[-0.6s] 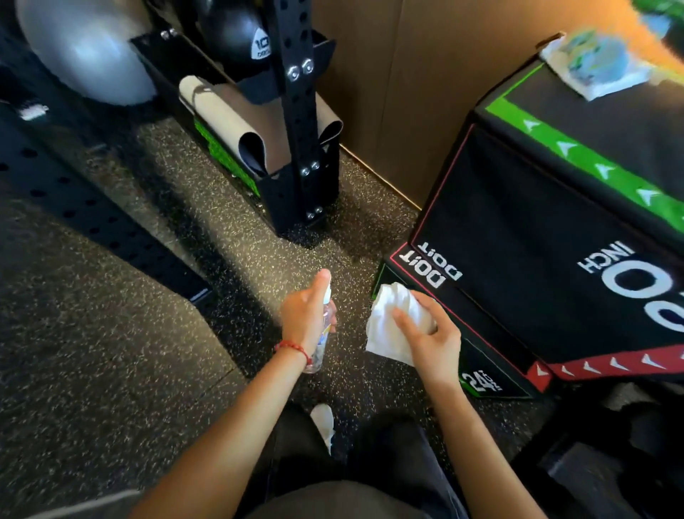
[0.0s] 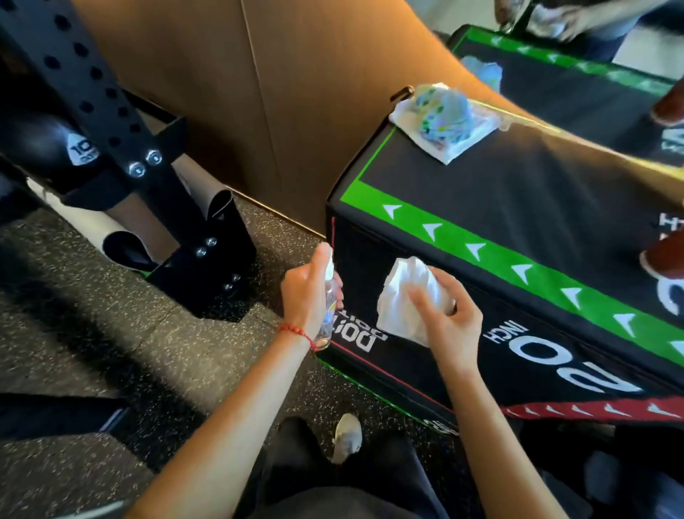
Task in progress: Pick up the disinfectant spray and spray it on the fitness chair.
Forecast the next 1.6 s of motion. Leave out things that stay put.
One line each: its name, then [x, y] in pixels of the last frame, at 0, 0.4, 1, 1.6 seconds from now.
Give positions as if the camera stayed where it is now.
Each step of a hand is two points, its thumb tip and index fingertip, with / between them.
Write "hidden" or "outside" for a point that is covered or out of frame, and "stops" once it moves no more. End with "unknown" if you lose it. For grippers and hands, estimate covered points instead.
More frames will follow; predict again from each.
small clear spray bottle: [326, 305] [383, 184] [418, 147] [410, 150]
crumpled white wipe: [406, 301] [445, 221] [448, 202] [452, 205]
left hand: [330, 244]/[341, 290] [392, 121]/[393, 182] [429, 99]/[429, 156] [431, 105]/[427, 130]
right hand: [413, 282]/[422, 270] [455, 204]/[465, 195] [454, 190]/[473, 179] [456, 211]/[481, 193]

